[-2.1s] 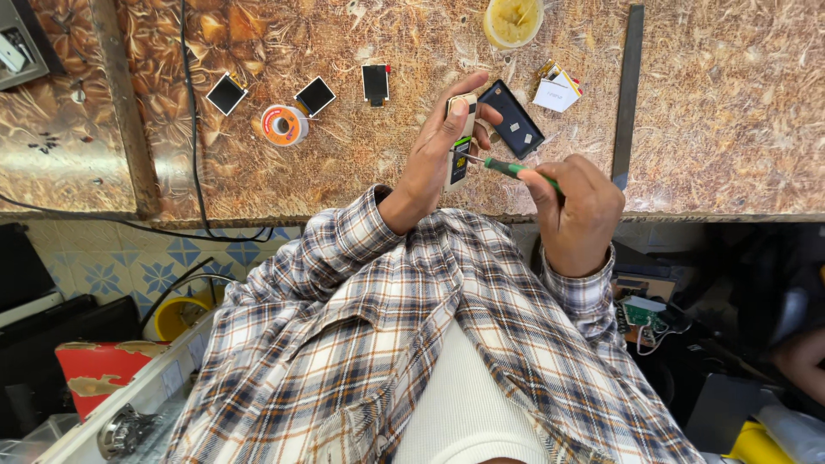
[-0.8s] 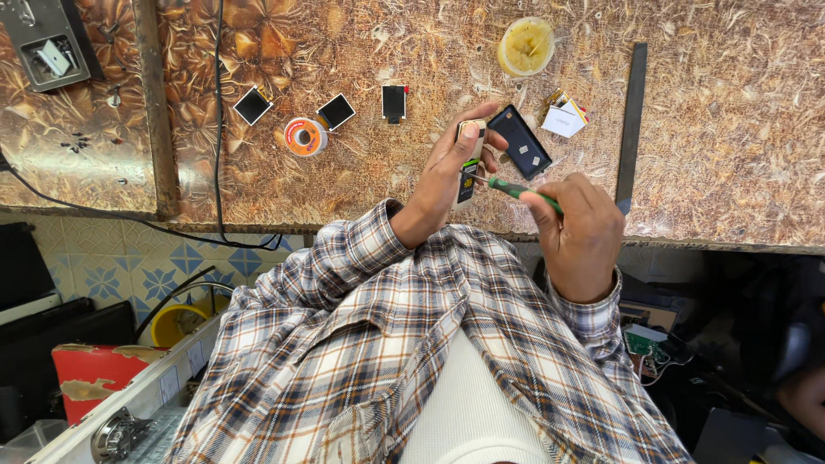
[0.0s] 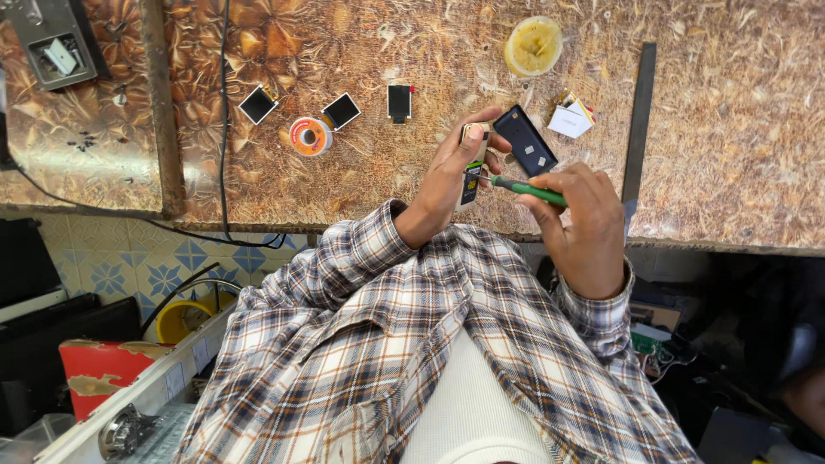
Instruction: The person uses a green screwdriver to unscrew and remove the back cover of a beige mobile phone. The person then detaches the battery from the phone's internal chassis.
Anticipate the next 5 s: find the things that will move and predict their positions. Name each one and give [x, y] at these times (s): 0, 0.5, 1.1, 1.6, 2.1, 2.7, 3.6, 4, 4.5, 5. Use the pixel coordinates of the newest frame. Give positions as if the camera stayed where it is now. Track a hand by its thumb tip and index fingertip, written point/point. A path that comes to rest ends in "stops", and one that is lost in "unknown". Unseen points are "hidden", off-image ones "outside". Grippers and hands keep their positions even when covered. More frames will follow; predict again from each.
beige mobile phone: [473, 164] [468, 163] [465, 161] [467, 159] [482, 162] [485, 162] [475, 151] [466, 147] [459, 139] [460, 143]
green and black screwdriver: [526, 189] [625, 174] [575, 167] [581, 169] [578, 187] [574, 180] [535, 183] [524, 172] [523, 169] [524, 163]
left hand: [475, 129]/[497, 110] [469, 129]/[488, 121] [458, 123]/[492, 122] [457, 117]/[496, 120] [468, 122]/[519, 131] [471, 124]/[520, 130] [468, 122]/[500, 116] [457, 120]/[486, 110] [447, 111]/[479, 97] [450, 114]/[482, 103]
right hand: [518, 196]/[533, 181] [635, 174]/[639, 180] [583, 163]/[584, 163] [598, 168]/[596, 164] [624, 183]/[605, 182] [612, 177]/[598, 177] [528, 182]/[540, 183] [533, 172]/[537, 174] [532, 175]/[539, 170] [537, 165]/[542, 168]

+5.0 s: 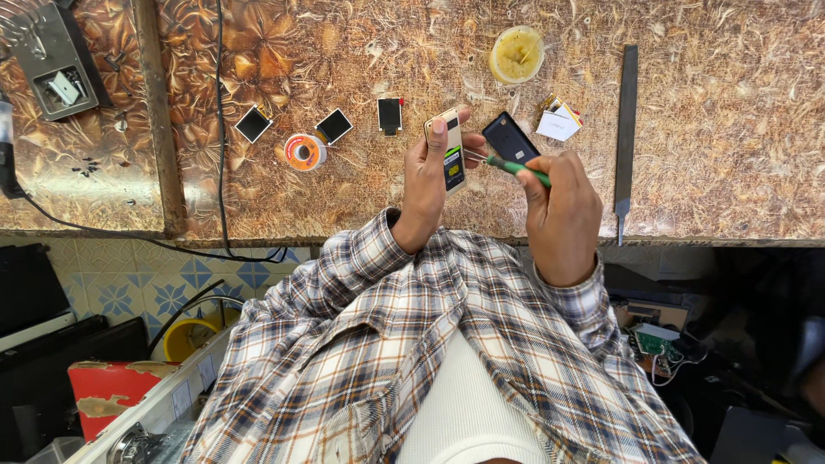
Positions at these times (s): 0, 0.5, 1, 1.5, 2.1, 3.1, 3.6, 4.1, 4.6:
beige mobile phone: [450, 151] [445, 149] [462, 151] [516, 174] [513, 191] [510, 194] [492, 184] [484, 177] [482, 172]
green and black screwdriver: [513, 168] [508, 170] [524, 172] [624, 185] [591, 179] [584, 175] [635, 203] [625, 210] [622, 207]
left hand: [438, 123]/[470, 111] [428, 125]/[463, 107] [454, 130]/[481, 113] [542, 180]/[535, 159] [522, 201]/[530, 170] [518, 202]/[525, 172] [498, 133]/[537, 169] [466, 114]/[535, 144] [461, 111]/[534, 129]
right hand: [525, 169]/[531, 171] [520, 169]/[528, 179] [526, 169]/[537, 157] [654, 173]/[650, 186] [611, 162]/[610, 176] [603, 160]/[601, 174] [671, 208]/[670, 215] [665, 215]/[663, 219] [661, 211]/[661, 213]

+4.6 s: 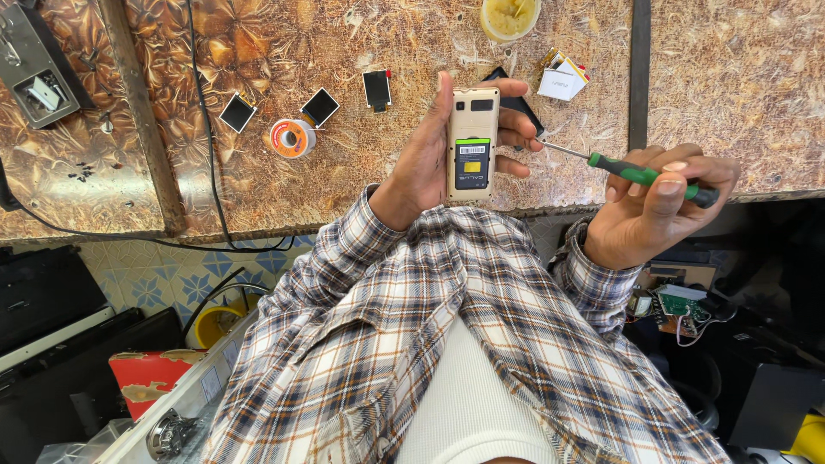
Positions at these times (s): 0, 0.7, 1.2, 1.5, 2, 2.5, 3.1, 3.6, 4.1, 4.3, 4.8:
green and black screwdriver: [629, 171] [620, 170] [626, 174] [634, 164] [560, 163] [557, 160] [553, 156] [574, 154] [612, 145] [601, 152] [574, 159]
left hand: [444, 77]/[527, 89] [434, 73]/[523, 80] [431, 87]/[533, 78] [453, 101]/[534, 82] [484, 126]/[535, 83] [473, 132]/[535, 80] [466, 118]/[521, 66] [472, 130]/[533, 71] [459, 124]/[511, 57] [467, 137]/[517, 63] [468, 144]/[528, 74]
right hand: [673, 174]/[674, 175] [665, 176]/[668, 175] [668, 177]/[674, 174] [669, 183]/[678, 165] [582, 185]/[589, 182] [580, 181]/[588, 173] [577, 180]/[586, 169] [599, 177]/[614, 167] [636, 170]/[649, 162] [625, 174]/[639, 165] [606, 181]/[612, 175]

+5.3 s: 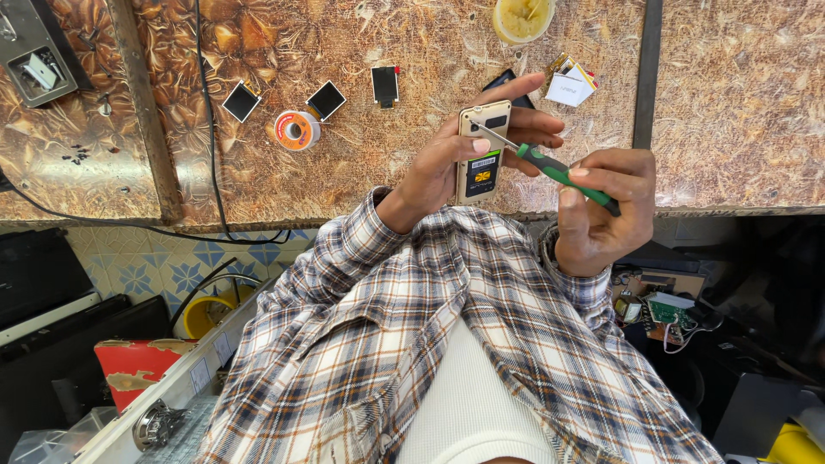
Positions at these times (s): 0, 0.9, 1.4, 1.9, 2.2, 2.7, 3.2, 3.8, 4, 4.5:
beige mobile phone: [482, 152] [481, 135] [480, 127] [475, 127] [478, 130] [470, 147] [468, 155] [470, 160] stops
green and black screwdriver: [548, 166] [543, 159] [547, 155] [550, 147] [554, 141] [541, 139] [534, 135] [540, 139] [544, 139] [606, 186]
left hand: [493, 143]/[540, 80] [494, 136]/[524, 69] [485, 136]/[519, 78] [481, 145]/[515, 92] [486, 140]/[519, 94] [483, 134]/[515, 99] [481, 146]/[515, 110] [485, 150]/[518, 116] [486, 150]/[517, 116] [479, 157]/[536, 96]
right hand: [575, 184]/[577, 178] [565, 180]/[562, 172] [568, 169]/[579, 159] [565, 159]/[581, 157] [571, 146]/[588, 152] [542, 147]/[569, 130] [533, 142]/[562, 132] [514, 149]/[563, 124] [522, 147]/[562, 141] [627, 206]/[658, 218]

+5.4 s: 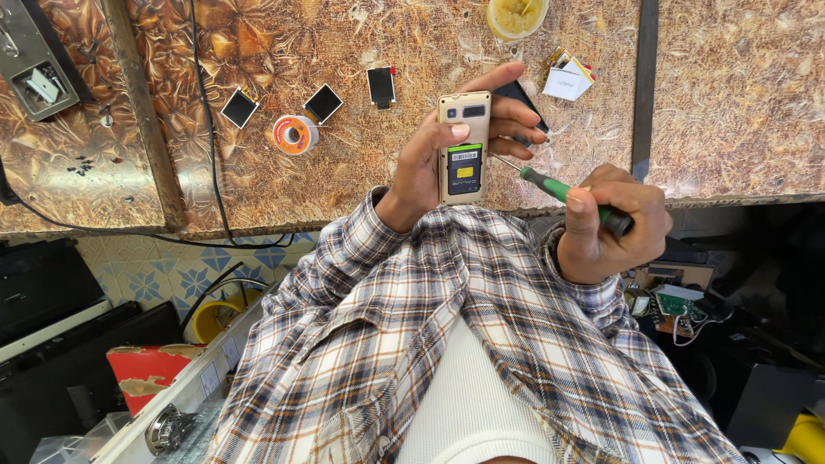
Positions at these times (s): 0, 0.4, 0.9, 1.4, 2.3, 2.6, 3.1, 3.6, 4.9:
beige mobile phone: [464, 147] [464, 147] [460, 136] [457, 127] [455, 129] [456, 128] [453, 130] [461, 147] [455, 127]
green and black screwdriver: [558, 189] [551, 184] [530, 160] [530, 150] [534, 155] [536, 152] [543, 155] [540, 122] [591, 142]
left hand: [467, 129]/[520, 69] [474, 133]/[517, 66] [472, 123]/[496, 57] [467, 115]/[489, 41] [464, 113]/[490, 48] [466, 111]/[492, 48] [463, 113]/[490, 50] [483, 110]/[499, 93] [447, 80]/[490, 69]
right hand: [582, 192]/[591, 200] [567, 184]/[580, 192] [542, 166]/[548, 164] [554, 163]/[557, 150] [554, 168]/[552, 148] [553, 166]/[558, 145] [561, 169]/[570, 168] [554, 136]/[556, 128] [608, 141]/[611, 144]

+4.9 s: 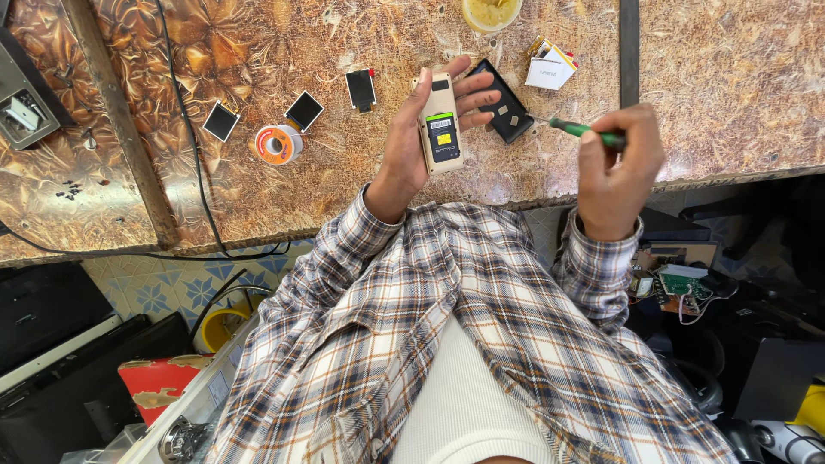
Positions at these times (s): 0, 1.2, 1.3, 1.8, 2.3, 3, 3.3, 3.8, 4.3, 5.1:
beige mobile phone: [438, 122] [432, 135] [432, 135] [433, 135] [433, 135] [446, 139] [442, 137] stops
green and black screwdriver: [577, 129] [531, 157] [531, 157] [531, 154] [532, 152] [516, 167] [524, 152] [517, 149] [510, 144] [510, 144]
left hand: [425, 76]/[470, 60] [408, 82]/[476, 54] [408, 83]/[476, 55] [407, 82]/[474, 54] [407, 86]/[474, 53] [446, 104]/[485, 64] [440, 97]/[480, 63] stops
right hand: [595, 127]/[597, 129] [563, 164]/[568, 163] [564, 164]/[570, 160] [564, 158]/[571, 155] [567, 155]/[574, 154] [534, 185]/[534, 180] [542, 151]/[541, 149] [524, 158]/[547, 146] [521, 141]/[553, 150] [508, 151]/[533, 140]

